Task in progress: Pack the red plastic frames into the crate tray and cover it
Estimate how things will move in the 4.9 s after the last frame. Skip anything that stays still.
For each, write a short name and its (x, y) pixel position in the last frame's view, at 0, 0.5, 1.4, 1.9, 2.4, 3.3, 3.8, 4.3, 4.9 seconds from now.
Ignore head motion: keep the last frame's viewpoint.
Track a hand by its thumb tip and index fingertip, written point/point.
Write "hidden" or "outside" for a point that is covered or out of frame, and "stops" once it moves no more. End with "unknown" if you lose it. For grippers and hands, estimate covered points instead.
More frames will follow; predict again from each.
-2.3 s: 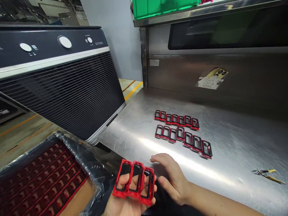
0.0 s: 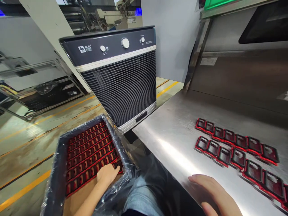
red and black plastic frame: (202, 144) (202, 144) (202, 144) (202, 144) (202, 144) (202, 144) (202, 144) (196, 138) (200, 141)

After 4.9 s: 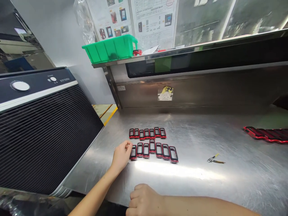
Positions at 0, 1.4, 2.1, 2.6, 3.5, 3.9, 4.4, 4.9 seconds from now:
red and black plastic frame: (134, 152) (127, 153) (129, 189) (133, 186) (133, 187) (134, 187) (126, 156) (131, 150)
left hand: (131, 143)/(133, 147) (128, 147)/(128, 150) (121, 178)/(130, 180) (135, 179)/(136, 176) (121, 178)/(134, 176) (132, 170)/(136, 179) (124, 143)/(126, 144) (130, 140)/(131, 140)

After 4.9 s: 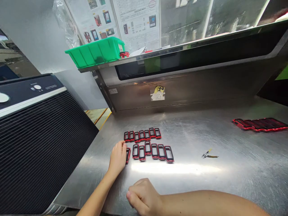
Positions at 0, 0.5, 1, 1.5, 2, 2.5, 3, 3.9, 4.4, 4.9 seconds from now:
red and black plastic frame: (127, 155) (128, 151) (129, 149) (128, 150) (128, 149) (108, 176) (110, 196) (112, 209) (117, 213) outside
pair of red and black plastic frames: (139, 152) (139, 152) (139, 151) (137, 151) (136, 153) (118, 190) (120, 213) outside outside outside
left hand: (125, 145)/(126, 144) (128, 155)/(127, 146) (141, 156)/(141, 145) (133, 152)/(128, 150) (136, 152)/(130, 152) (113, 189)/(111, 180) (116, 209)/(114, 199) outside/(116, 213) outside outside
right hand: (123, 198)/(136, 205) (123, 199)/(133, 209) (123, 198)/(133, 208) (123, 199)/(135, 207) (123, 201)/(136, 205) (133, 190)/(138, 206) (131, 196)/(138, 211) (131, 208)/(140, 213) (130, 208)/(140, 214) (130, 208)/outside

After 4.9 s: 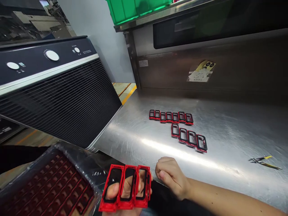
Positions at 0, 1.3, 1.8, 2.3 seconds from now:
red and black plastic frame: (112, 187) outside outside outside
pair of red and black plastic frames: (136, 187) outside outside outside
left hand: (117, 182)/(137, 184) outside outside outside

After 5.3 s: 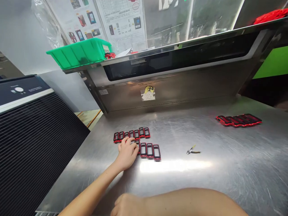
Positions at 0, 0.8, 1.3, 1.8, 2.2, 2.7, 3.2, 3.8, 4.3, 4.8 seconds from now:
pair of red and black plastic frames: (140, 149) (143, 148) (121, 155) (99, 179) (96, 181) (97, 181) (92, 196) outside outside outside
pair of red and black plastic frames: (153, 152) (154, 150) (131, 164) (107, 188) stops
left hand: (136, 147)/(138, 153) (157, 148)/(144, 143) (130, 163)/(124, 153) (104, 187)/(99, 167) (81, 186)/(90, 180) (93, 182)/(92, 190) (84, 201)/(81, 213) outside outside outside

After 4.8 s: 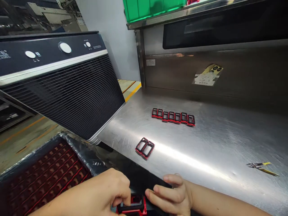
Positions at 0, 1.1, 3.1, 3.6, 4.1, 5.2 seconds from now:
pair of red and black plastic frames: (132, 206) (142, 208) hidden outside outside hidden
left hand: (118, 215)/outside (130, 208)/(129, 209) unknown
right hand: outside/(159, 212) (150, 203)/(149, 201) unknown

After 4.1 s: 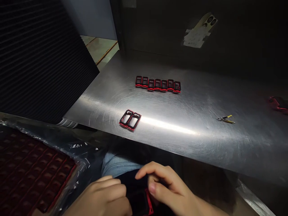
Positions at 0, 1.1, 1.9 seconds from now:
pair of red and black plastic frames: (140, 202) hidden (141, 215)
right hand: (145, 187)/(132, 184) outside (149, 208)/outside

